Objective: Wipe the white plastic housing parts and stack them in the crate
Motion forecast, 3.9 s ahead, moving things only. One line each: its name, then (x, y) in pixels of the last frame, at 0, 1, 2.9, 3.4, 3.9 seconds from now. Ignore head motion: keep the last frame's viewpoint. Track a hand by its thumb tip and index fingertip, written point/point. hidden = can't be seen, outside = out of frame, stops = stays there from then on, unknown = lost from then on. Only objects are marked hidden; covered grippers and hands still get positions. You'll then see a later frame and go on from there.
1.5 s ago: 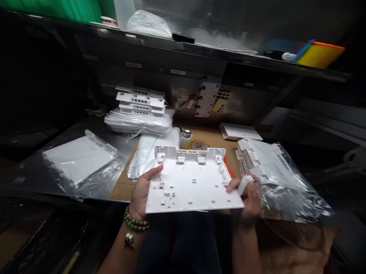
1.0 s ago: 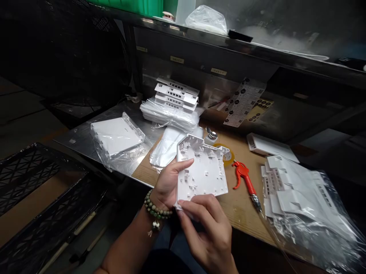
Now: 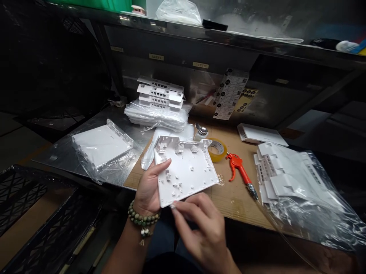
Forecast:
white plastic housing: (184, 170) hidden hidden (83, 202) (82, 243)
small white wiping cloth: (173, 206) (222, 187) (217, 146) hidden hidden
red air blow gun: (238, 167) (238, 167) (238, 167) (238, 167) (173, 256)
right hand: (185, 209)/(179, 205) (226, 194)/(222, 188) (221, 142)/(225, 141) unknown

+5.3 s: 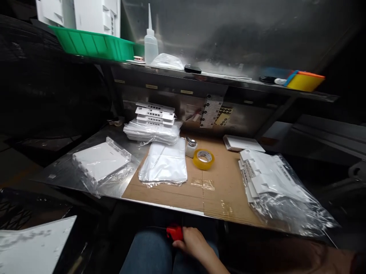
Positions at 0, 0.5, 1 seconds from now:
white plastic housing: hidden (182, 218) (246, 200)
red air blow gun: (176, 234) (183, 229) (190, 225)
right hand: (177, 248)/(180, 236) (217, 204)/(204, 205) (284, 213)/(271, 207)

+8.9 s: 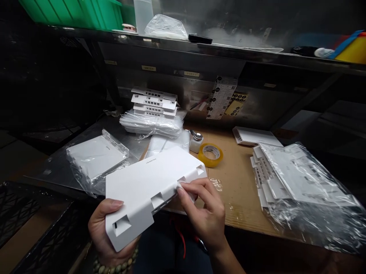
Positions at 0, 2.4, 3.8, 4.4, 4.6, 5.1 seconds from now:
white plastic housing: (152, 190) (173, 201) (186, 193) (175, 185) (173, 184) (154, 192)
small white wiping cloth: (178, 186) (232, 186) (241, 183) (231, 189) (227, 191) (218, 196)
right hand: (186, 190)/(183, 184) (233, 186)/(225, 181) (246, 185)/(242, 179) (164, 241)/(154, 235) (159, 243)/(150, 235) (227, 199)/(225, 194)

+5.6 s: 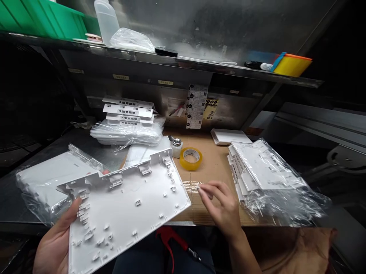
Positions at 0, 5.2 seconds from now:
small white wiping cloth: (200, 186) (189, 157)

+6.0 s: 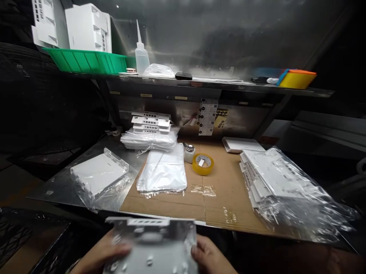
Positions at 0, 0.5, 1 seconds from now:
white plastic housing: (152, 250) (232, 206) (228, 210)
red air blow gun: (183, 232) (192, 232) (192, 232)
left hand: (136, 237)/(141, 223) (163, 183)/(164, 180) (162, 174)/(156, 174)
right hand: (195, 248)/(175, 242) (266, 216)/(255, 208) (259, 216)/(247, 210)

